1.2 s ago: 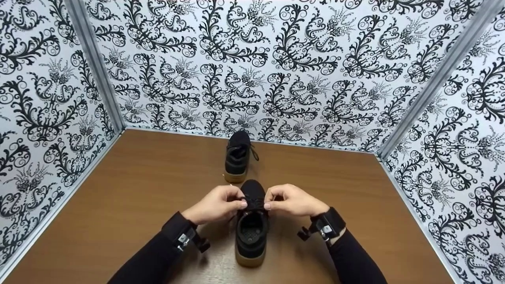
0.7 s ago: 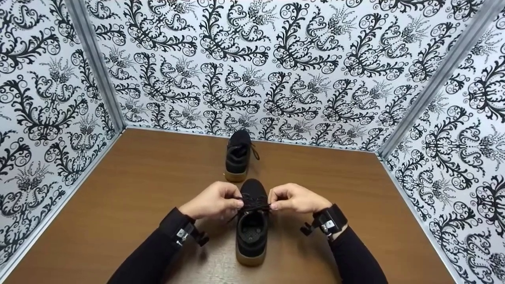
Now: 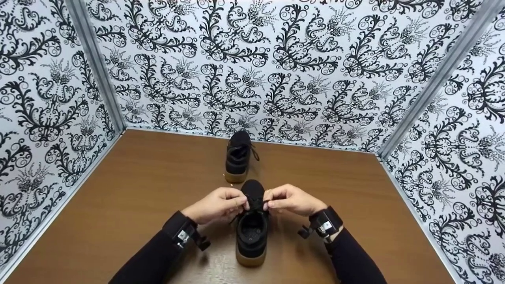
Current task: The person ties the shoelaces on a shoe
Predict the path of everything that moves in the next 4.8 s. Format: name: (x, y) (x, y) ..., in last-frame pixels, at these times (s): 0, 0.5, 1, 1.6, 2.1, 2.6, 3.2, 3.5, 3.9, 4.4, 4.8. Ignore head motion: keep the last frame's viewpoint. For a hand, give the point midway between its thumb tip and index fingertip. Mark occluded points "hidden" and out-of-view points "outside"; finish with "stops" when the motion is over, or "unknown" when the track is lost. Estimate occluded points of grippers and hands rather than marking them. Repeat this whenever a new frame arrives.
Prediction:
right hand: (269, 210) (274, 209) (276, 211) (275, 207) (277, 210) (279, 204) (283, 209) (285, 210) (286, 211) (286, 211) (281, 207)

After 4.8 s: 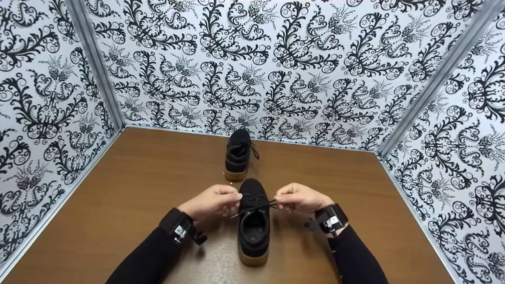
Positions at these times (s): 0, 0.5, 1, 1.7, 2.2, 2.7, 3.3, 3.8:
black sneaker with tan sole: (254, 221) (253, 221) (254, 222) (255, 220) (264, 193) (270, 172) (268, 161) (268, 157)
left hand: (239, 205) (238, 204) (244, 222) (250, 218) (258, 192) (267, 171) stops
right hand: (281, 206) (280, 205) (270, 223) (273, 222) (279, 198) (285, 173) (284, 162) (282, 159)

